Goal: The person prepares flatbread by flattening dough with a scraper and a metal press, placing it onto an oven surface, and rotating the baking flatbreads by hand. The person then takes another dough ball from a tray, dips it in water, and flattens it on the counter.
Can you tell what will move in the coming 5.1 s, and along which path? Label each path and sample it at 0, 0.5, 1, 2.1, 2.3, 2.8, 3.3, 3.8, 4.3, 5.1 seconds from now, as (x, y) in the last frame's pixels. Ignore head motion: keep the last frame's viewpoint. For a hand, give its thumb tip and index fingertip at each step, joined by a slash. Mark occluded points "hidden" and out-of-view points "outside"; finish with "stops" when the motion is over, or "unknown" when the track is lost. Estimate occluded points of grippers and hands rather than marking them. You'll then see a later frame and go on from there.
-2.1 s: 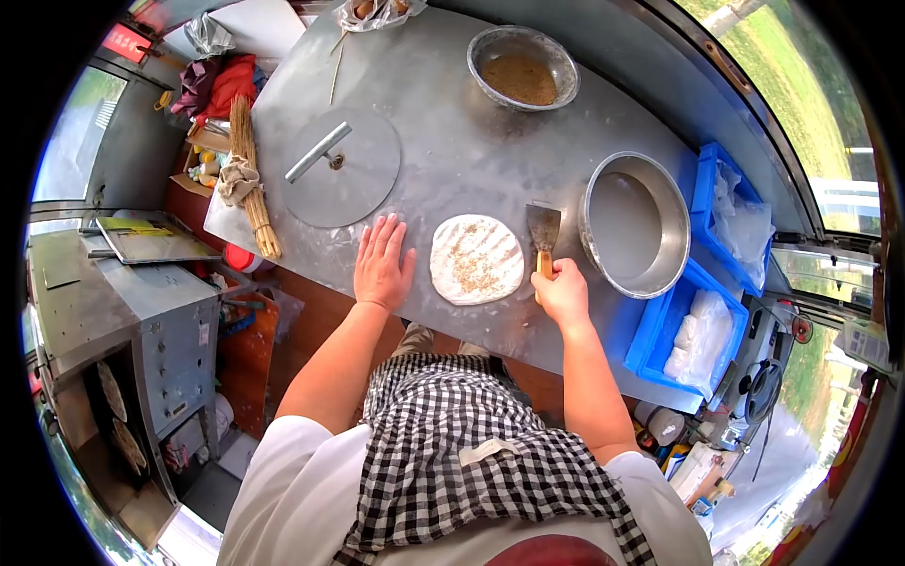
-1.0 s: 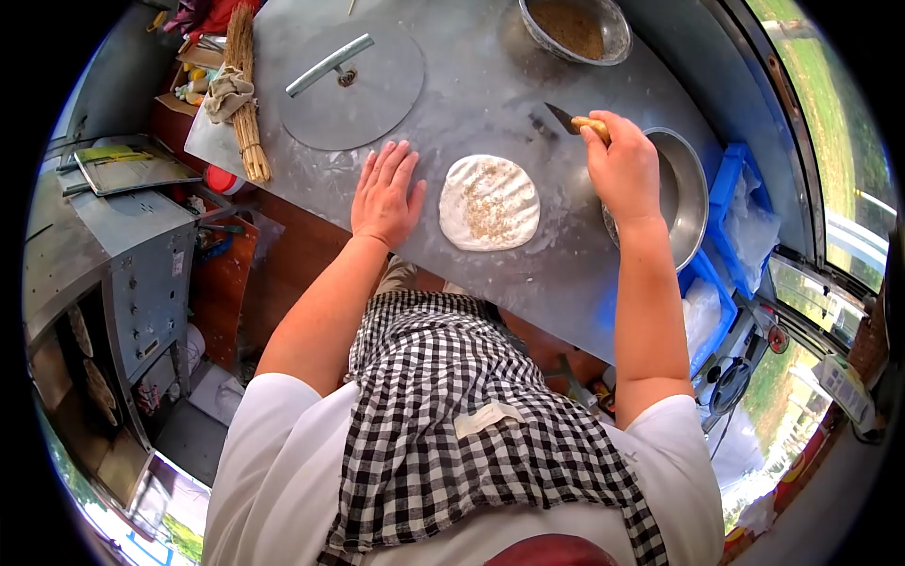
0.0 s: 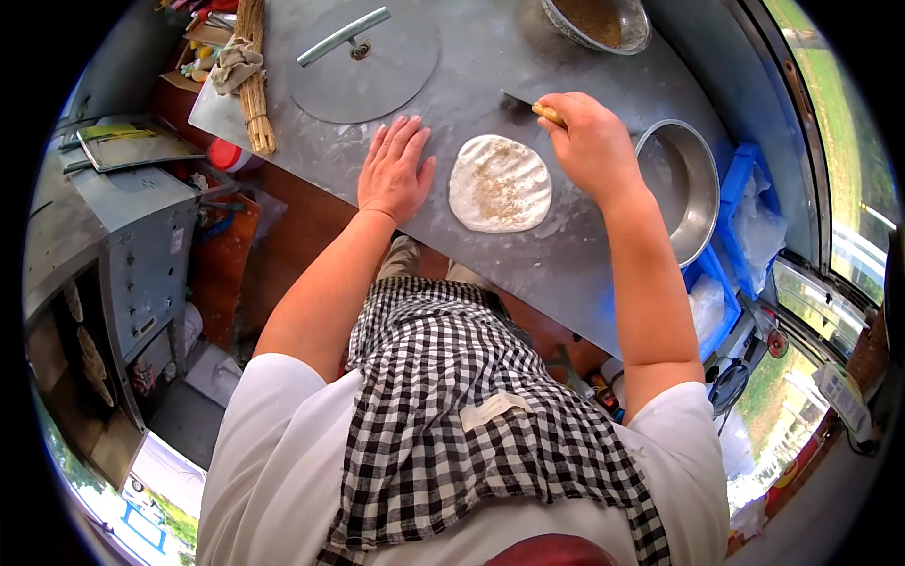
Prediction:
metal scraper with wooden handle: (530, 106) (533, 143) (596, 149) (586, 171) stops
round metal press with bar handle: (362, 55) (362, 55) (362, 55) (383, 58) (447, 105) (511, 192) (503, 192) (497, 187) (491, 176) (502, 184)
left hand: (430, 158)/(425, 130) (429, 158)/(425, 129) (430, 157)/(426, 130) (378, 45)/(359, 41) (455, 96)/(444, 81) (522, 198)/(523, 183) (481, 132)/(489, 115) (506, 173)/(514, 132) (493, 168)/(497, 123) (502, 174)/(506, 131)
right hand: (546, 118)/(545, 104) (556, 150)/(552, 134) (605, 168)/(609, 144) (584, 236)/(607, 215) (579, 237)/(600, 218) (577, 236)/(598, 217) (540, 186)/(556, 157) (521, 179)/(543, 146) (500, 168)/(530, 136) (517, 171)/(540, 139)

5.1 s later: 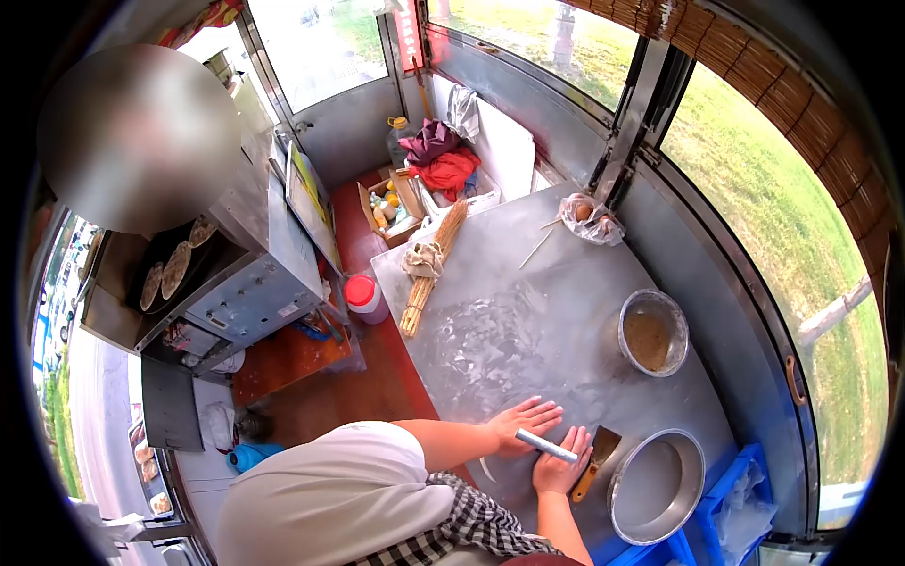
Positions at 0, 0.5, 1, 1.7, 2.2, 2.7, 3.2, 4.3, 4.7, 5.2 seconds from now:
round metal press with bar handle: (537, 451) (542, 450) (544, 445) (539, 448) (541, 448) (545, 446) (546, 448) (515, 331) (491, 345) (489, 345)
left hand: (540, 442)/(557, 415) (547, 439)/(562, 409) (550, 438)/(567, 408) (541, 441)/(563, 419) (540, 454)/(559, 425) (538, 447)/(560, 423) (537, 439)/(558, 432) (525, 331)/(522, 320) (497, 341)/(504, 323) (498, 465)/(523, 432)
right hand: (552, 445)/(576, 428) (556, 446)/(583, 428) (561, 442)/(586, 425) (561, 441)/(585, 426) (560, 446)/(579, 430) (565, 446)/(581, 432) (563, 479)/(583, 467) (569, 487)/(583, 482) (565, 481)/(577, 479) (562, 469)/(569, 473)

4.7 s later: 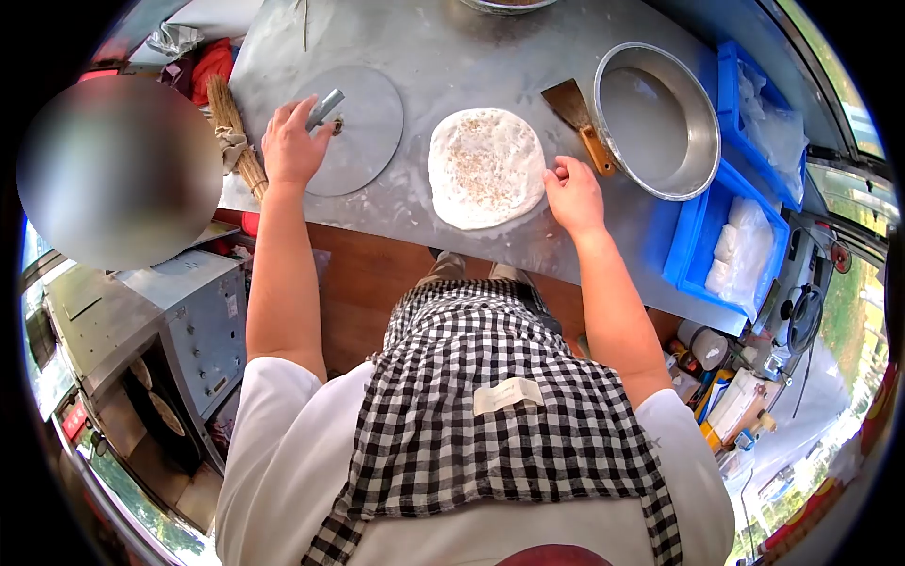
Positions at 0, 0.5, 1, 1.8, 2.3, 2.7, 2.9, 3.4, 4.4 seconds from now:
round white seasoned flatbread dough: (486, 168) (483, 167) (485, 168) (454, 170) (402, 235) (310, 303) (268, 331) (214, 464) (167, 445)
left hand: (326, 121)/(315, 101) (460, 218)/(449, 164) (470, 178)/(453, 127) (447, 161)/(449, 153) (400, 222)/(414, 200) (301, 307)/(289, 268) (239, 341)/(234, 308) (204, 476)/(187, 461) (159, 441)/(157, 438)
right hand: (544, 175)/(556, 163) (529, 164)/(541, 163) (537, 158)/(541, 162) (455, 167)/(463, 167) (395, 315)/(403, 297) (362, 398)/(338, 370) (322, 422)/(303, 402) (279, 450)/(269, 438) (199, 428)/(195, 419)

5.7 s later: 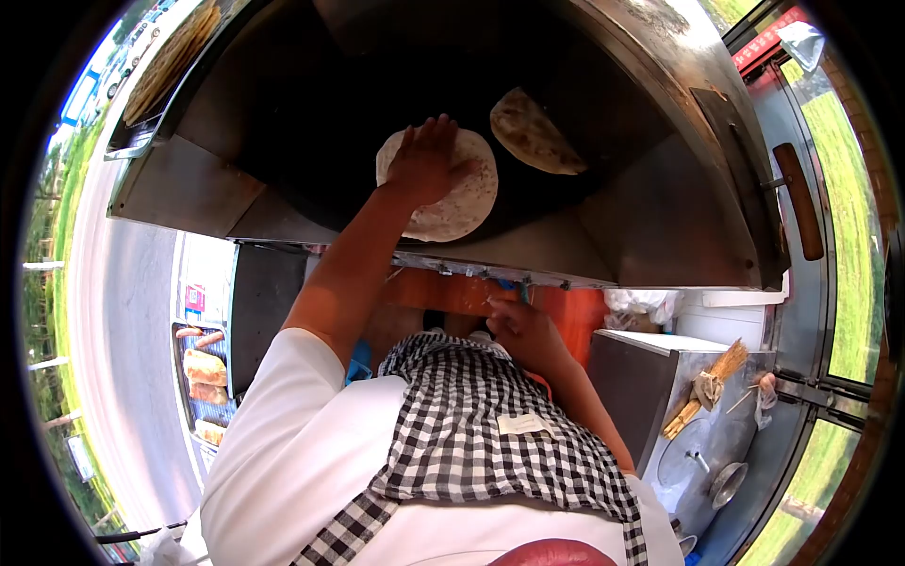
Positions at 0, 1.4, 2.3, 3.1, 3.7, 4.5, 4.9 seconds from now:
round white seasoned flatbread dough: (440, 183) (465, 174) (489, 164) (516, 163) (521, 152) (534, 149) (536, 146)
left hand: (473, 163)/(450, 120) (443, 256)/(438, 193) (507, 261)/(521, 201) (522, 151)/(495, 104) (573, 192)/(571, 165) (541, 190)/(539, 145) (525, 176)/(512, 130)

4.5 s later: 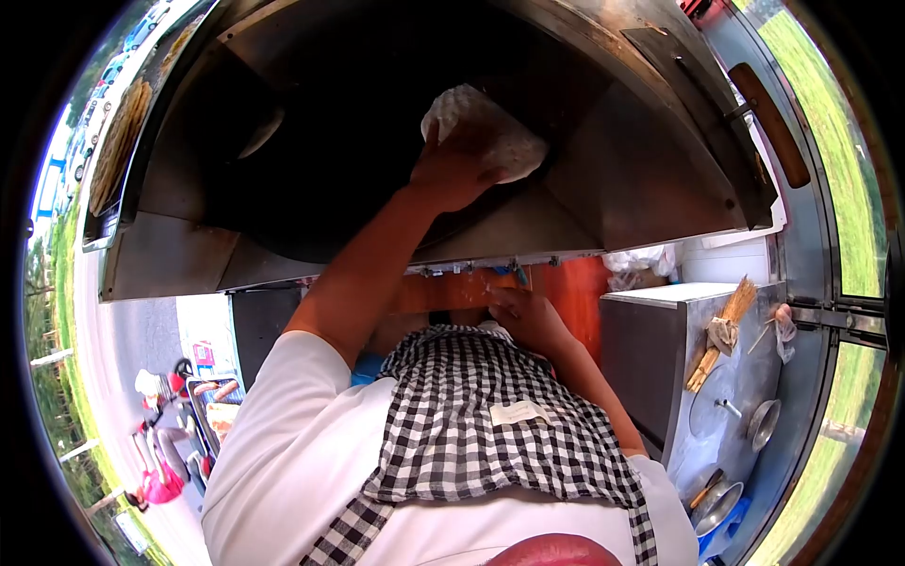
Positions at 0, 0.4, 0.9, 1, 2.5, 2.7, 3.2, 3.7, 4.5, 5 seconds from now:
left hand: (501, 174)/(489, 129) (481, 164)/(458, 122) (426, 231)/(411, 185) (413, 244)/(395, 203) (366, 389)/(348, 362) (416, 410)/(402, 384) (452, 431)/(448, 405) (428, 440)/(425, 414) (515, 446)/(519, 419) (521, 458)/(520, 433)
right hand: (494, 310)/(492, 292) (494, 311)/(493, 300) (502, 312)/(503, 298) (504, 315)/(497, 297) (485, 401)/(488, 380) (521, 414)/(524, 396) (540, 431)/(546, 412) (504, 451)/(512, 432) (590, 456)/(596, 442) (601, 451)/(606, 436)

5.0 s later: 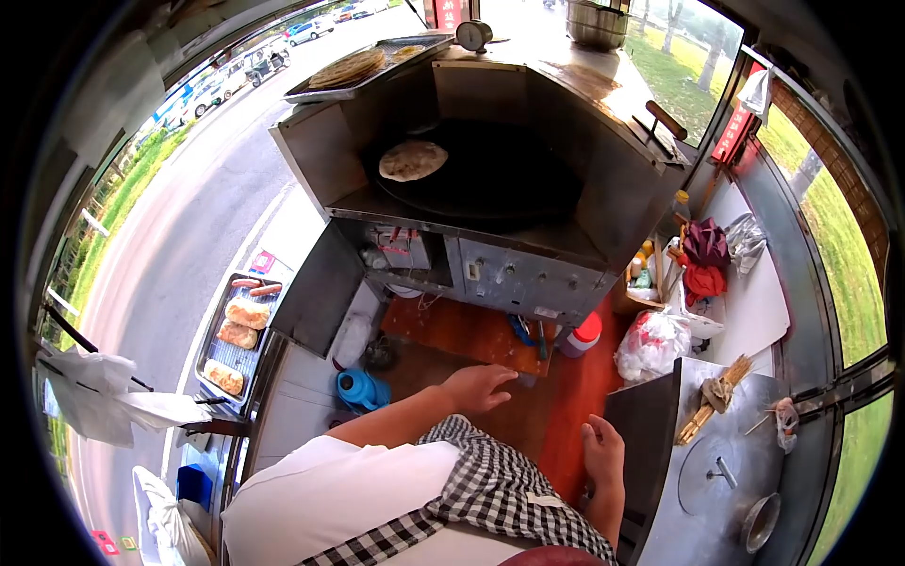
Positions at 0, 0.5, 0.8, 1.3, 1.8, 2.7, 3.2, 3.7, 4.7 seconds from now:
left hand: (507, 398)/(513, 375) (504, 390)/(516, 370) (480, 388)/(493, 370) (480, 398)/(494, 382) (509, 429)/(521, 412) (475, 454)/(481, 439) (450, 453)/(454, 441) (468, 447)/(473, 431) (489, 264)/(486, 244)
right hand: (585, 426)/(591, 418) (571, 431)/(580, 424) (550, 436)/(560, 430) (540, 459)/(550, 454) (583, 486)/(590, 478) (546, 475)/(552, 470) (511, 455)/(516, 452) (526, 455)/(532, 450) (590, 437)/(596, 432)

